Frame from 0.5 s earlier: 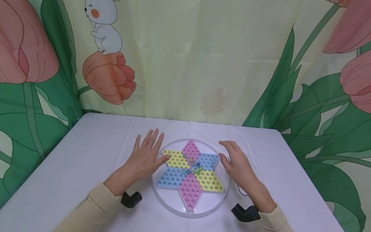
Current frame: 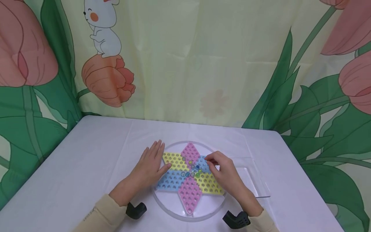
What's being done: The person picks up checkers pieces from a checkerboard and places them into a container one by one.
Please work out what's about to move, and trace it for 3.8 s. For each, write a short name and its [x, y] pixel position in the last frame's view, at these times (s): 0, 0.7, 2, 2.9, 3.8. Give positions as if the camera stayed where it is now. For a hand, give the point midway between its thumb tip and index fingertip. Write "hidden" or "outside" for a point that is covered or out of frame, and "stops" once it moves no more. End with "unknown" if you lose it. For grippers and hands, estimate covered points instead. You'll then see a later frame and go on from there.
yellow glass marble: [201, 171] hidden [200, 171] [207, 158] [235, 150]
left hand: [168, 155] [173, 167] stops
right hand: [208, 163] [199, 171] [200, 169] [209, 159] [238, 150]

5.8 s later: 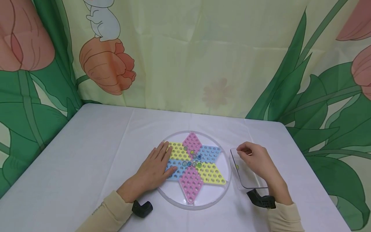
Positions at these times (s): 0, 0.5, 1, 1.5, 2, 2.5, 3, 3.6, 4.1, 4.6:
green glass marble: [199, 165] [199, 165] [199, 165] [199, 165] [199, 165] [198, 164] [198, 163] [205, 156] [219, 149] [232, 148]
right hand: [240, 152] [233, 147] [218, 150] [205, 158] [199, 164] [199, 165] [199, 164] [207, 158] [222, 149] [236, 148]

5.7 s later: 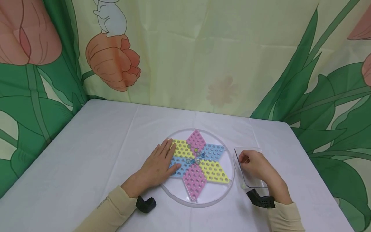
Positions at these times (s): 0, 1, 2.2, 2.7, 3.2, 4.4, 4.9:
green glass marble: [240, 161] [242, 182] stops
dark blue glass marble: [203, 155] [203, 155] [203, 155] [203, 155] [203, 154] [214, 147] [224, 147]
right hand: [243, 165] [237, 149] [208, 154] [205, 155] [204, 153] [218, 148] [229, 148]

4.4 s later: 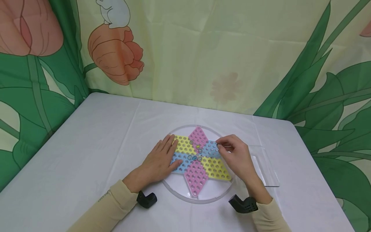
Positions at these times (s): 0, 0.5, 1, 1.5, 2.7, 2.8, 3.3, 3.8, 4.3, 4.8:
dark blue glass marble: [217, 144] [228, 145] [231, 148] [239, 147] [240, 160] [240, 170] stops
right hand: [221, 145] [232, 145] [236, 149] [244, 147] [243, 160] [243, 159] [238, 145] [202, 157] stops

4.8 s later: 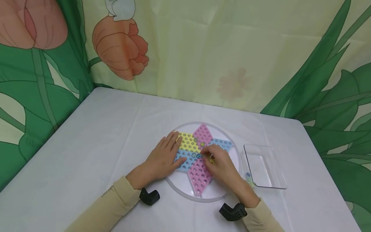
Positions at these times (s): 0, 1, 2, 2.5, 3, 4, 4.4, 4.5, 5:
clear glass marble: [203, 155] [221, 145] [241, 141] [253, 142] [253, 154] [249, 159] [250, 164] stops
right hand: [204, 157] [224, 146] [245, 140] [256, 140] [255, 154] [252, 157] [250, 149] [247, 148] [235, 148]

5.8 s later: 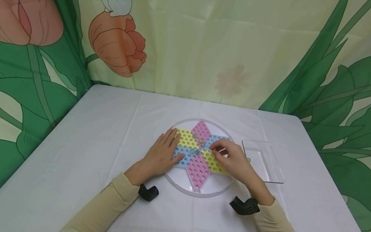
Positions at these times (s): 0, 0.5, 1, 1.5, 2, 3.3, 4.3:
light blue glass marble: [197, 152] [197, 152] [197, 152] [197, 152] [200, 150] [218, 145] [219, 148]
right hand: [214, 152] [203, 155] [200, 155] [198, 154] [201, 152] [220, 147] [221, 149]

